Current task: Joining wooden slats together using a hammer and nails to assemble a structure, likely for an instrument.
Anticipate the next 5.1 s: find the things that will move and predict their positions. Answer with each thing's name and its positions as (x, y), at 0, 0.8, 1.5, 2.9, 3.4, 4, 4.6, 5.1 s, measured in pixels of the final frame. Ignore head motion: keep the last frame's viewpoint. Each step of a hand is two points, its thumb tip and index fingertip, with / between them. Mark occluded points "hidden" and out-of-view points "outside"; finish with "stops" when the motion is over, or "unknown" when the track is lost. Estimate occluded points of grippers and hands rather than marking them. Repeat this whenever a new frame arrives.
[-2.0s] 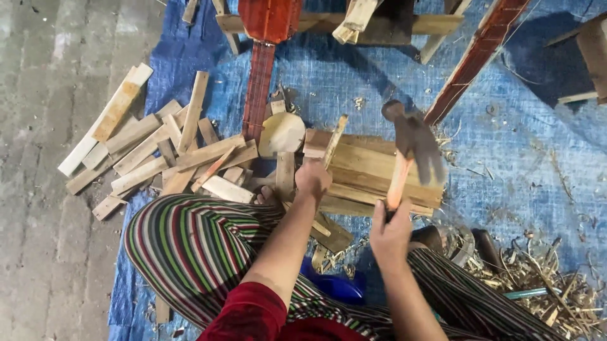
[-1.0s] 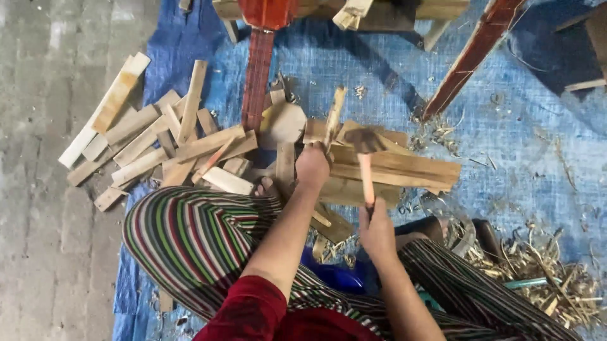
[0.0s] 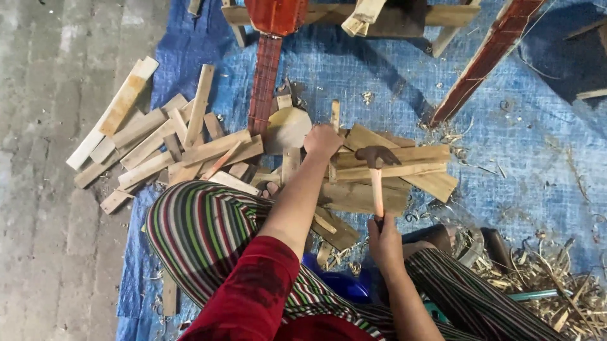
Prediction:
claw hammer with orange and black handle: (379, 216) (381, 217) (367, 220) (361, 221) (366, 225) (356, 214) (358, 211) (359, 208)
thick pale wooden slat with nail holes: (334, 140) (329, 132) (332, 141) (316, 135) (317, 138) (313, 134) (325, 126) (302, 125)
narrow light wooden slat: (392, 171) (400, 176) (435, 182) (404, 186) stops
medium-width tan wooden slat: (396, 155) (396, 159) hidden (406, 185) stops
left hand: (339, 138)/(326, 133) (336, 129)/(326, 135) (338, 130)/(326, 136) (319, 113)/(302, 108) (319, 121)/(307, 112) (315, 126)/(313, 113) (331, 130)/(329, 112) (274, 107)/(296, 84)
right hand: (372, 219)/(377, 219) (367, 216)/(374, 216) (362, 217)/(365, 222) (358, 222)/(362, 223) (356, 225)/(363, 224) (353, 219)/(358, 220) (354, 218)/(358, 219) (348, 216)/(353, 216)

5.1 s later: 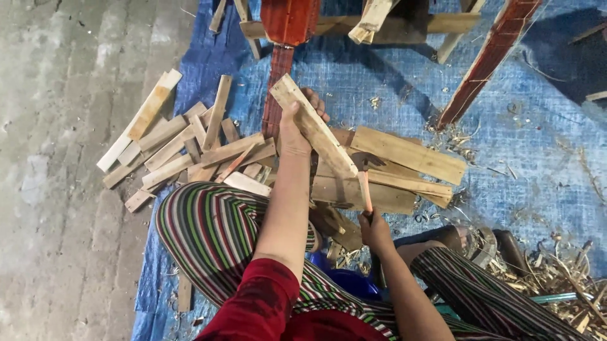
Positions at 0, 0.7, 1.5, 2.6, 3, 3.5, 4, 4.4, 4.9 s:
claw hammer with orange and black handle: (369, 210) (370, 194) (461, 221) (469, 235) (460, 232) (464, 230) (413, 228) (400, 223) (395, 222)
thick pale wooden slat with nail holes: (314, 127) (325, 133) (355, 158) (383, 172) (388, 171) (387, 172) (373, 161) (374, 168) (376, 168)
left hand: (288, 110)/(308, 89) (307, 85)/(317, 96) (373, 127)/(364, 122) (414, 149)/(406, 139) (418, 154)/(409, 142) (419, 153)/(402, 129) (393, 143)/(381, 118) (393, 147)/(385, 130) (393, 145)/(386, 136)
right hand: (359, 218)/(363, 219) (374, 207)/(362, 193) (492, 202)/(480, 216) (567, 229)/(512, 224) (551, 215)/(500, 217) (561, 232)/(508, 224) (469, 227)/(435, 230) (422, 205)/(412, 222) (405, 205)/(404, 218)

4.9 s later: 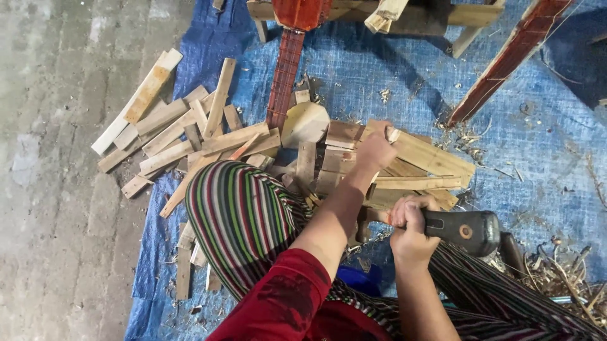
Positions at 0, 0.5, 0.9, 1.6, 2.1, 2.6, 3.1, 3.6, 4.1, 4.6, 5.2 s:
claw hammer with orange and black handle: (400, 219) (452, 223) (459, 236) (434, 218) (396, 217) (406, 224) (429, 272) (418, 269) (414, 264) stops
thick pale wooden slat with nail holes: (378, 163) (405, 157) (382, 158) (369, 152) (340, 159) (328, 166) (339, 150) (346, 154) stops
wide thin yellowish plank: (423, 156) (423, 156) (423, 156) (423, 156) (423, 156) (423, 156) (423, 156) (423, 156) (435, 135) (436, 73) (371, 162)
left hand: (397, 140)/(390, 131) (423, 143)/(408, 111) (389, 121)/(369, 102) (369, 117)/(346, 104) (333, 125)/(320, 119) (319, 128)/(298, 126) (357, 132)/(338, 117) (383, 140)/(365, 127) (406, 124)/(404, 115) (431, 38)/(430, 26) (434, 146)/(432, 144)
right hand: (411, 202)/(410, 216) (494, 204)/(485, 221) (495, 214)/(486, 232) (478, 193)/(467, 210) (421, 195)/(415, 213) (405, 191)/(410, 206) (423, 262)/(422, 269) (403, 257)/(405, 266) (400, 254)/(402, 265) stops

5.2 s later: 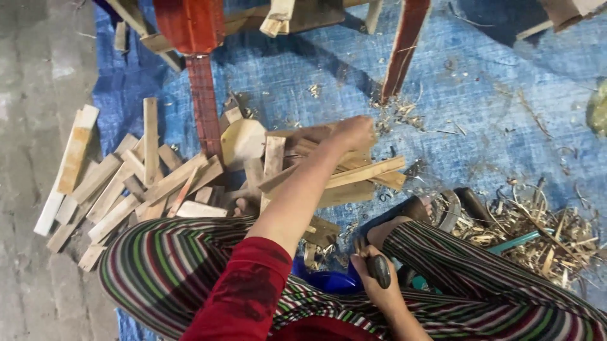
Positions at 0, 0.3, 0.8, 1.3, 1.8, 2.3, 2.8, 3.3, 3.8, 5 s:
claw hammer with orange and black handle: (370, 262) (369, 262) (358, 271) (366, 287) (392, 267) (396, 183) (392, 179) (431, 183) (462, 197) (530, 220)
wide thin yellowish plank: (313, 169) (318, 169) (325, 161) (322, 156) (325, 157) (326, 158) (327, 158) (329, 154) (349, 177) (371, 204)
left hand: (367, 136)/(366, 134) (359, 139)/(365, 122) (345, 170)/(345, 139) (351, 166)/(343, 136) (350, 161)/(345, 135) (349, 161)/(346, 136) (348, 162)/(347, 137) (345, 143)/(345, 128) (350, 143)/(371, 154) (390, 207)/(387, 199)
right hand: (355, 260)/(359, 264) (354, 259)/(359, 261) (365, 285)/(350, 268) (348, 279)/(367, 280) (386, 274)/(373, 257) (391, 174)/(388, 174) (387, 173)/(384, 170) (417, 193)/(421, 170) (440, 189)/(446, 187) (591, 202)/(583, 197)

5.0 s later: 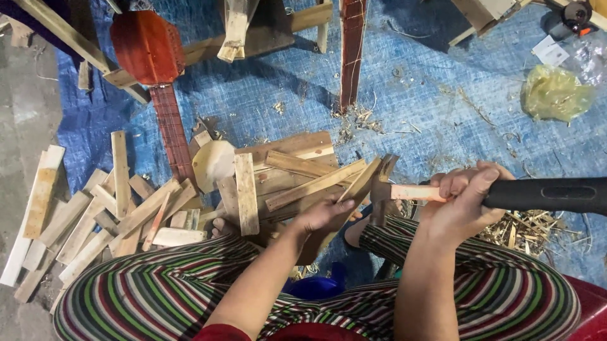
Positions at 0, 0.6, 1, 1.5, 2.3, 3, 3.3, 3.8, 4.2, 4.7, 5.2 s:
claw hammer with orange and black handle: (453, 193) (444, 198) (463, 197) (452, 188) (448, 186) (443, 187) (444, 191) (427, 192) (473, 202) (467, 199) (467, 205)
wide thin yellowish plank: (341, 207) (352, 212) (347, 199) (343, 181) (342, 175) (347, 190) (348, 204) (353, 202) (239, 162) (158, 156) (158, 205)
left hand: (353, 204)/(352, 199) (355, 199)/(364, 203) (352, 202)/(353, 181) (345, 196)/(348, 169) (332, 188)/(341, 162) (351, 200)/(348, 175) (357, 199)/(351, 177) (334, 207)/(340, 173) (221, 147)/(221, 147) (147, 160)/(113, 161) (317, 200)/(311, 165)
right hand: (492, 170)/(488, 168) (484, 179)/(481, 180) (514, 170)/(495, 175) (490, 166)/(474, 172) (482, 163)/(468, 166) (484, 167)/(469, 170) (477, 169)/(463, 177) (465, 163)/(448, 180) (509, 195)/(488, 201) (487, 191)/(476, 197) (493, 186)/(482, 197)

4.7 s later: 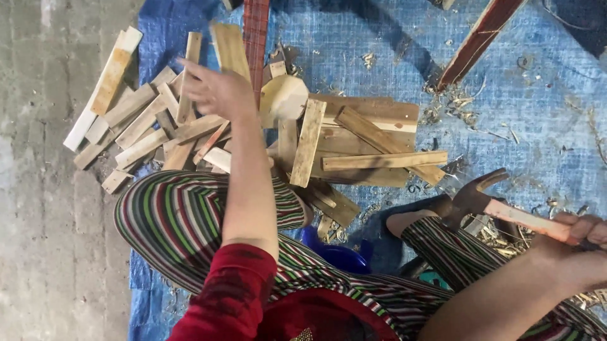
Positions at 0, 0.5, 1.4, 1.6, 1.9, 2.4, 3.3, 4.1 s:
claw hammer with orange and black handle: (574, 237) (583, 247) (516, 211) (363, 210) (353, 238) (354, 221) stops
thick pale wooden slat with nail holes: (308, 143) (308, 143) (308, 143) (308, 143) (308, 143) (317, 138) (311, 132) (311, 130)
wide thin yellowish plank: (233, 71) (221, 123) stops
narrow light wooden slat: (384, 161) (391, 161) (225, 66) (271, 74) stops
medium-width tan wooden slat: (389, 145) (392, 147) (239, 89) (248, 101) stops
left hand: (229, 73)/(197, 64) (384, 174)/(393, 134) (257, 50)/(197, 43) (291, 54)/(249, 37) (321, 90)/(300, 79) (338, 116)/(313, 103) (338, 125)/(312, 108) (336, 125)/(310, 107)
right hand: outside/(604, 245) outside (540, 190)/(540, 189) (380, 220)/(373, 209) (367, 241)/(346, 235) (448, 188)/(445, 185) (437, 189)/(437, 188) (489, 195)/(490, 193)

